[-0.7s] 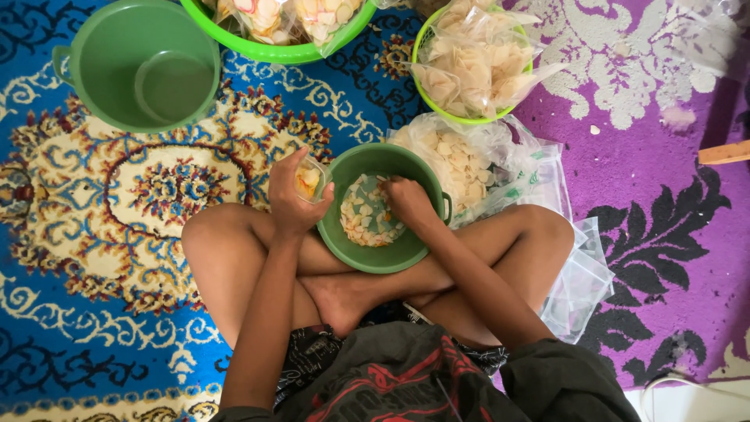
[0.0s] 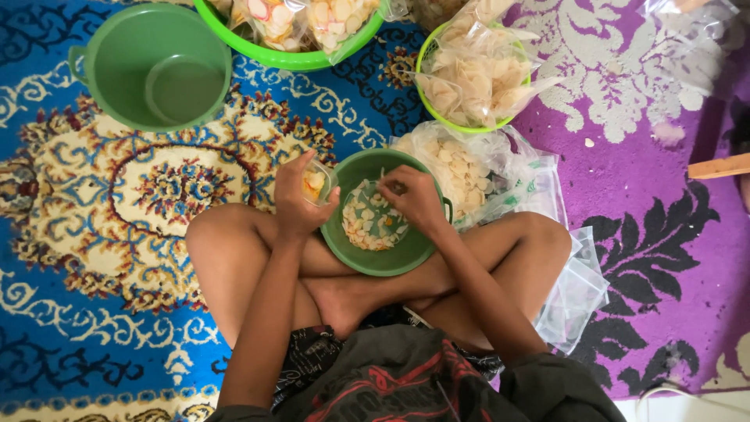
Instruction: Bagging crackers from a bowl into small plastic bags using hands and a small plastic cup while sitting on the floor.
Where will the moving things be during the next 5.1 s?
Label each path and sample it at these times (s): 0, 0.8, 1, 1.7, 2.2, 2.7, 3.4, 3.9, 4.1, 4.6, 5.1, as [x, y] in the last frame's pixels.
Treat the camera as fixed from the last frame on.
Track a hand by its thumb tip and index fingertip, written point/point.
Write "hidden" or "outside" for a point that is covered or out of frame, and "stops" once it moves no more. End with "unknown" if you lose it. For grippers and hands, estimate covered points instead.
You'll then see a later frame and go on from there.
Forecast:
small clear zip bag of crackers: [315, 183] [316, 182] [318, 183] [320, 183] [320, 184] [318, 179] [303, 174] [296, 195] [314, 188] [358, 210] [378, 222]
handful of crackers: hidden hidden hidden [367, 244] [369, 234] [336, 153] [295, 162] hidden hidden hidden hidden
left hand: [341, 189]/[314, 153] [344, 190]/[303, 148] [345, 188]/[305, 146] [346, 190]/[312, 150] [344, 190]/[312, 150] [345, 186]/[307, 146] [334, 176]/[290, 144] [282, 216]/[252, 161] [262, 169]/[278, 148] [343, 231]/[329, 158] [382, 253]/[345, 184]
right hand: [380, 190]/[381, 185] [346, 172]/[343, 162] [367, 219]/[368, 202] [370, 252]/[367, 240] [369, 237]/[365, 226] [331, 163]/[338, 145] [306, 172]/[295, 168] [286, 239]/[303, 151] [297, 238]/[330, 162] [407, 226]/[360, 169] [428, 208]/[383, 190]

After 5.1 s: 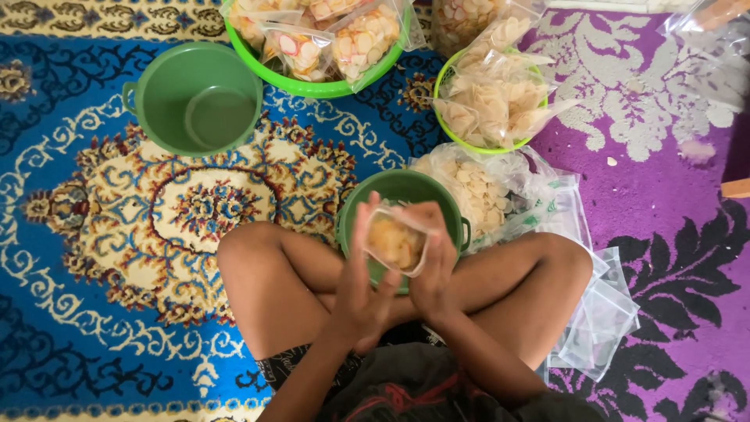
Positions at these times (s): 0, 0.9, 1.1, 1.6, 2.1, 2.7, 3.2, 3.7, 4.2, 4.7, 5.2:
small clear zip bag of crackers: [395, 243] [399, 241] [398, 255] [387, 267] [396, 267] [420, 263] [399, 237] [399, 240] [394, 243] [378, 219] outside
left hand: [398, 272]/[365, 207] [397, 231]/[393, 231] [394, 227]/[394, 222] [385, 231]/[382, 236] [423, 260]/[410, 251] [414, 253]/[404, 233] [395, 228]/[391, 223] [401, 239]/[394, 235] [395, 243]/[386, 242] [342, 191]/[352, 192] [361, 223]/[339, 201]
right hand: [442, 230]/[401, 213] [407, 223]/[408, 216] [405, 223]/[412, 215] [397, 232]/[404, 233] [408, 225]/[409, 236] [409, 202]/[401, 192] [410, 219]/[411, 219] [408, 236]/[415, 243] [405, 234]/[406, 236] [387, 249]/[382, 232] [398, 15]/outside

